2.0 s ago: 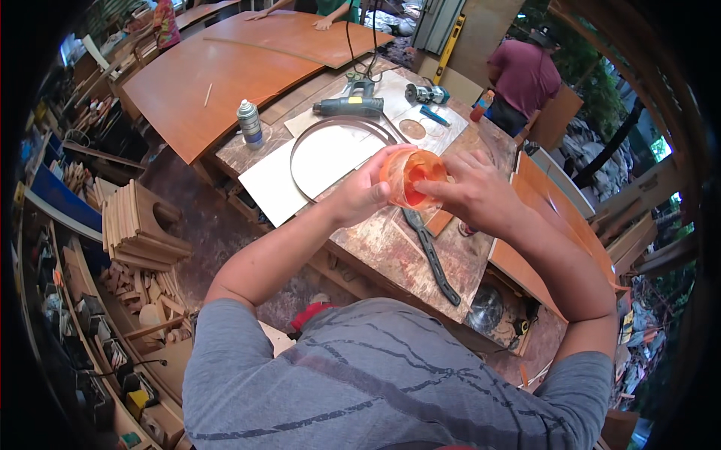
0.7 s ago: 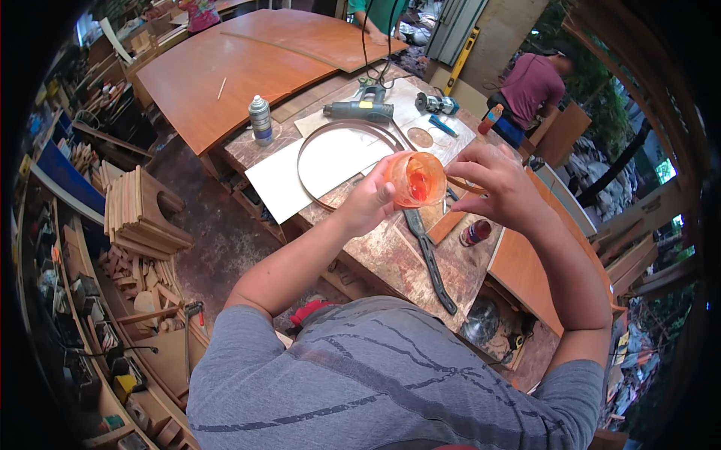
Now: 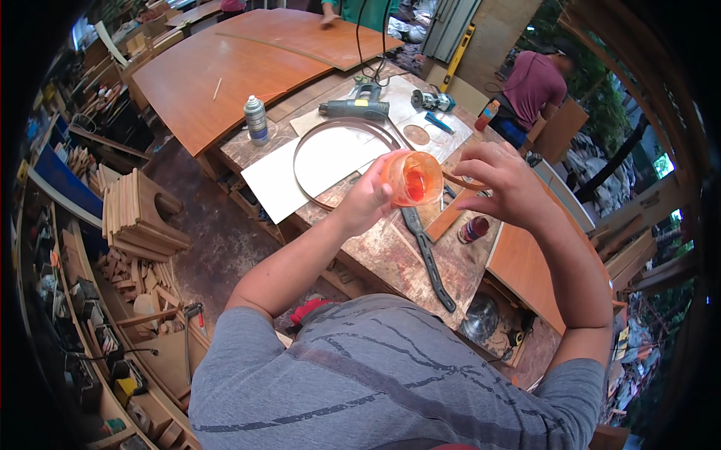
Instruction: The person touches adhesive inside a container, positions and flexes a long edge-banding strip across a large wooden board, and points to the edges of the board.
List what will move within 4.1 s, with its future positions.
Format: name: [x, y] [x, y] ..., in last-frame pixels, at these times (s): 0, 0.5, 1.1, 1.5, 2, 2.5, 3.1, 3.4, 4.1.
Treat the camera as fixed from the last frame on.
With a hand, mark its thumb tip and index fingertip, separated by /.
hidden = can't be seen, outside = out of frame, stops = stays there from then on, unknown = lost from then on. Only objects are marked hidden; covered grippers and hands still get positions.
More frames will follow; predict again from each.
small plastic container of orange adhesive: [413, 179] [417, 184] [417, 186] [416, 186] [415, 189] [414, 192] [413, 226] [446, 230] [495, 271]
left hand: [386, 181]/[409, 150] [400, 199]/[412, 151] [406, 210]/[413, 152] [405, 211]/[410, 151] unknown
right hand: [462, 205]/[460, 173] [451, 227]/[443, 188] [445, 235]/[436, 188] [443, 238]/[436, 193] [451, 237]/[440, 192] [444, 250]/[434, 204] [465, 273]/[469, 192] [449, 287]/[468, 229] [524, 338]/[535, 337]

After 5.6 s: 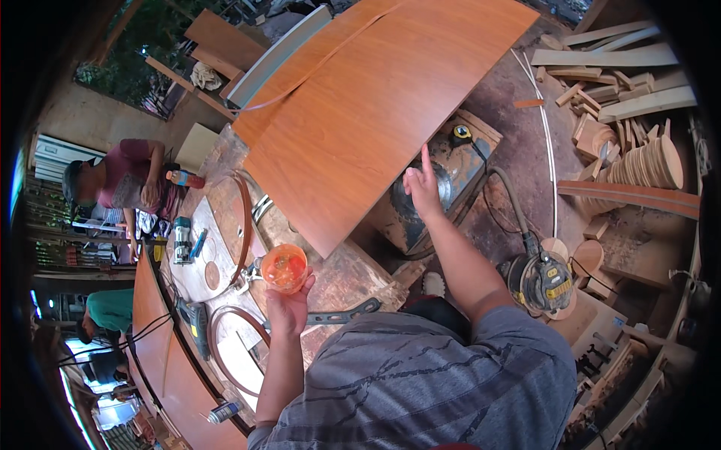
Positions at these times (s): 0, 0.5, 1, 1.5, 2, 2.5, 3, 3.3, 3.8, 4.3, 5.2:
small plastic container of orange adhesive: [285, 268] [285, 269] [285, 269] [288, 269] [288, 270] [288, 271] [286, 270] [287, 270] [293, 269] [291, 278] [299, 317]
right hand: [407, 167]/[425, 145] [406, 181]/[418, 159] [401, 168]/[428, 139] [410, 158]/[434, 134] [396, 187]/[420, 153] [395, 188]/[419, 157] [399, 170]/[423, 141] [413, 166]/[430, 143] [400, 182]/[417, 154] [401, 173]/[425, 149] [384, 229]/[386, 179]

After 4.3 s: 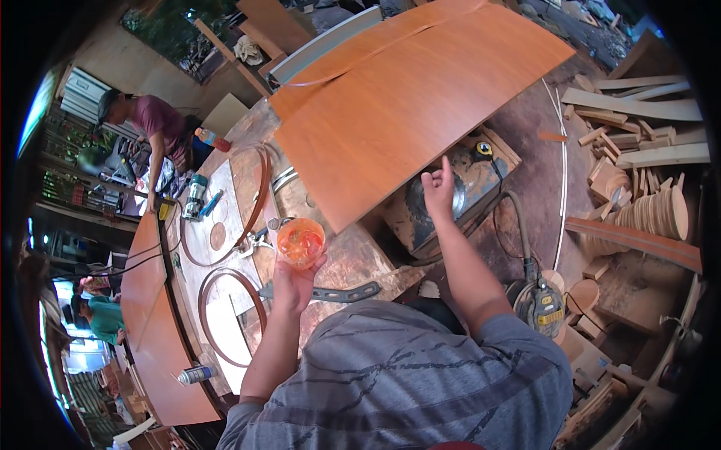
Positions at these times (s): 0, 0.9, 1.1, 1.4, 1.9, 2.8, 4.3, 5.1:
small plastic container of orange adhesive: [301, 243] [285, 297] [266, 322] [254, 365] [252, 389] [233, 370] [258, 365] [282, 348]
left hand: [273, 261]/[295, 229] [278, 298]/[288, 267] [259, 328]/[276, 287] [251, 365]/[260, 335] [246, 383]/[257, 364] [232, 370]/[244, 349] [253, 363]/[268, 338] [267, 342]/[278, 333]
right hand: [421, 171]/[447, 154] [399, 212]/[408, 170] [359, 248]/[368, 190] [292, 336]/[293, 282] [309, 334]/[289, 305] unknown

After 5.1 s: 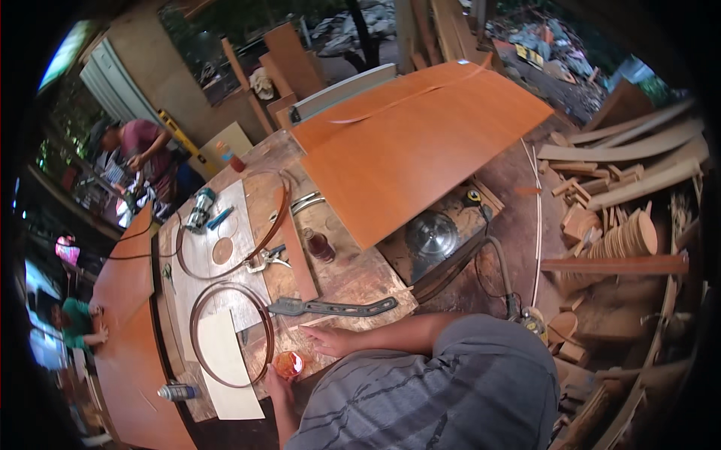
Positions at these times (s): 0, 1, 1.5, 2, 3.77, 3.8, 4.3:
long brown edge-banding strip: [214, 287] [214, 287] [200, 298] [201, 306] [163, 395] [162, 391] [137, 381]
left hand: [267, 362]/[277, 355] [273, 356]/[277, 348] [256, 370]/[246, 364] [225, 352]/[220, 349] outside outside outside
right hand: [317, 346]/[301, 323] [325, 338]/[308, 316] [326, 339]/[310, 316] [233, 330]/[197, 312] [134, 320]/[102, 295] [133, 325]/[103, 304] [124, 328]/[107, 314]

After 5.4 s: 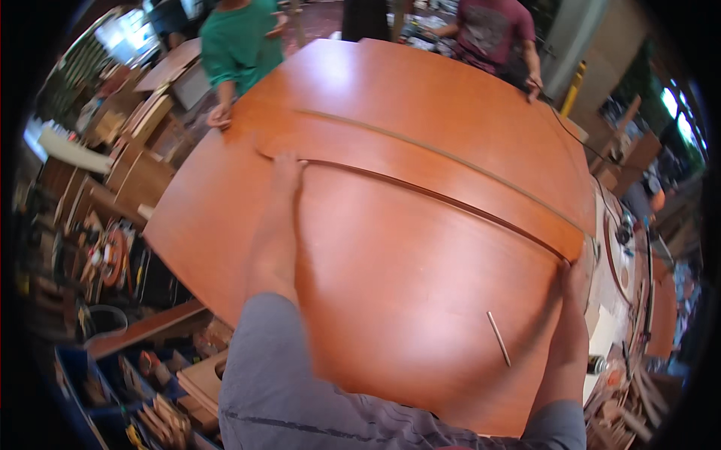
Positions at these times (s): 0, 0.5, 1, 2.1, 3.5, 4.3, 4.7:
long brown edge-banding strip: [439, 196] [447, 175] [444, 168] [463, 171] [459, 172] [430, 159] [427, 160]
left hand: [284, 162]/[275, 161] [289, 132]/[286, 130] [287, 129]/[283, 126] [291, 131]/[283, 128] [304, 133]/[281, 123] [323, 129]/[298, 121] [318, 129]/[288, 120]
right hand: [555, 248]/[568, 234] [555, 218]/[576, 209] [554, 210]/[576, 202] [557, 216]/[578, 210] [556, 214]/[567, 207] [576, 223]/[585, 210] [576, 221]/[583, 207]

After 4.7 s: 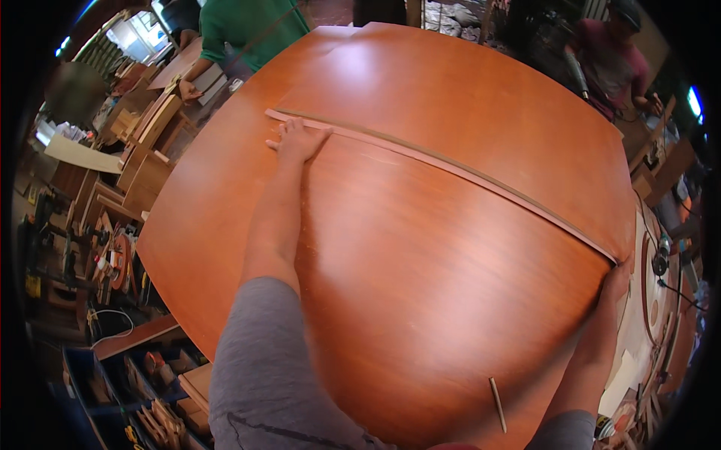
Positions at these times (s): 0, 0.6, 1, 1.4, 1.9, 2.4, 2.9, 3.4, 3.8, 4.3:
long brown edge-banding strip: [464, 174] [508, 192] [502, 191] [490, 180] [357, 122] [241, 238] [264, 135] [254, 116] [246, 214] outside
left hand: [334, 127]/[302, 115] [313, 122]/[288, 110] [321, 123]/[292, 116] [299, 158]/[291, 147] [215, 247]/[213, 252] [205, 333]/[214, 344] [224, 228]/[230, 238] [246, 224]/[251, 227] [309, 314]/[298, 299] outside
right hand: [625, 266]/[635, 250] [618, 262]/[630, 254] [621, 267]/[631, 259] [631, 280]/[644, 265] [606, 148]/[608, 114] [314, 227]/[290, 191] outside/[474, 430] outside outside outside

